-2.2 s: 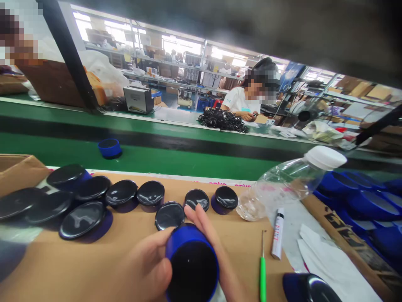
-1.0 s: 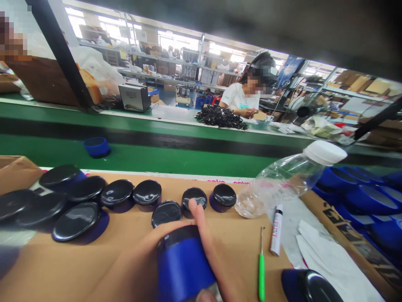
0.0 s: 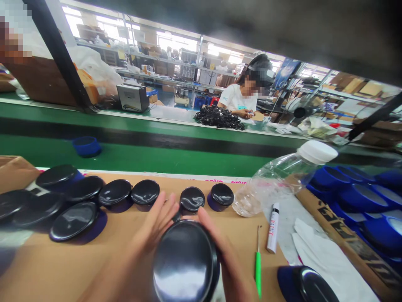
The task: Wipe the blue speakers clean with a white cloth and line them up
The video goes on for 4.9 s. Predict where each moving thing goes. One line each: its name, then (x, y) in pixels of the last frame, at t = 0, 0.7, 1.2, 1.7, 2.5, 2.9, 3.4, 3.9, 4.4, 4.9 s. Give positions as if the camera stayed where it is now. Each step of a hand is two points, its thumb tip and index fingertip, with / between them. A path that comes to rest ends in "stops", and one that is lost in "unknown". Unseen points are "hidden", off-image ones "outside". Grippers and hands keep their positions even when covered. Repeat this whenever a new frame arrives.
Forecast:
blue speaker with black cap: (186, 262) (146, 165) (170, 156) (164, 158) stops
blue speaker with black cap: (192, 200) (192, 200) (192, 200) (202, 210) (186, 266) (187, 269) (185, 275) (174, 247) (177, 253) (179, 266)
left hand: (166, 239)/(185, 214) (168, 174)/(147, 145) (176, 151)/(169, 149) (208, 227)/(212, 188) (202, 295)/(205, 223) (190, 282)/(200, 233) (190, 289)/(213, 232) (176, 262)/(176, 216) (187, 287)/(186, 234) outside/(192, 245)
right hand: (193, 253)/(187, 213) (227, 214)/(220, 195) (217, 208)/(203, 209) (228, 212)/(217, 189) outside/(181, 220) (187, 296)/(178, 249) (190, 260)/(185, 241) (202, 274)/(211, 223) (185, 284)/(191, 233) (190, 261)/(188, 258)

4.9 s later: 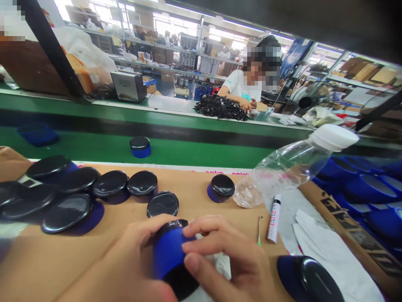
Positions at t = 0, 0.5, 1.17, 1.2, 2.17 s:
blue speaker with black cap: (177, 258) (182, 262) (180, 270) (180, 269) (178, 261)
left hand: outside/(190, 238) outside/(199, 228) unknown
right hand: (187, 255)/(185, 252) (213, 230)/(203, 221) (209, 247)/(202, 255) (212, 247)/(204, 254) (199, 241)/(197, 249)

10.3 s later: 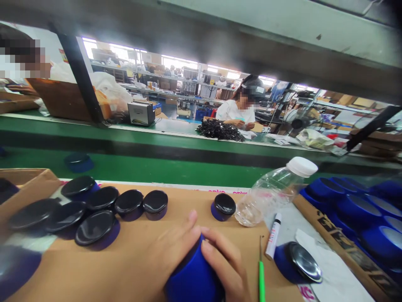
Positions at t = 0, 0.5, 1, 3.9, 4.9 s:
blue speaker with black cap: (193, 273) (188, 272) (193, 298) hidden hidden
blue speaker with black cap: (223, 207) (223, 207) (223, 207) (181, 262) (181, 276)
left hand: (183, 263)/(202, 233) outside/(196, 218) outside/(174, 267) (165, 257)/(184, 244) (178, 278)/(197, 258)
right hand: (200, 266)/(205, 244) (209, 251)/(217, 207) outside/(190, 252) (192, 264)/(184, 242) (178, 278)/(186, 275)

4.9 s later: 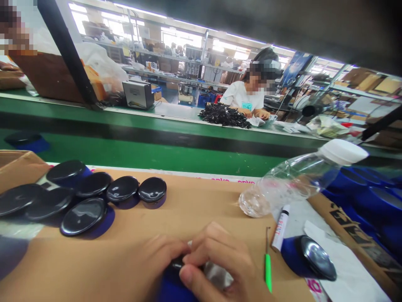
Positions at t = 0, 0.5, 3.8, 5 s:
blue speaker with black cap: (178, 281) (183, 275) (173, 268) (176, 263)
white wiping cloth: (217, 275) (217, 275) (210, 282) hidden
left hand: (176, 274)/(198, 254) (167, 264)/(192, 250) unknown
right hand: (176, 280)/(185, 275) (218, 243)/(212, 251) outside/(181, 218) (200, 252)/(187, 215)

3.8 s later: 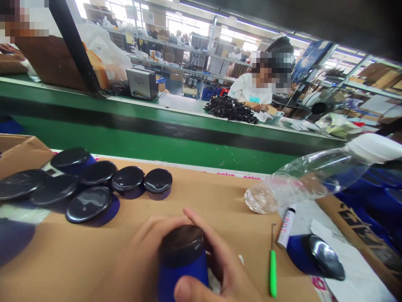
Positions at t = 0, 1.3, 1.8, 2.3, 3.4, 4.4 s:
blue speaker with black cap: (183, 262) (186, 256) (186, 262) (185, 264) (181, 275) (162, 247)
white wiping cloth: (220, 277) hidden (232, 259) (232, 263) (225, 261) outside
right hand: outside/(188, 210) (211, 247)/(193, 208) (205, 248)/(177, 219) (200, 239)/(170, 229) (196, 252)/(165, 236) (164, 207)/(166, 184)

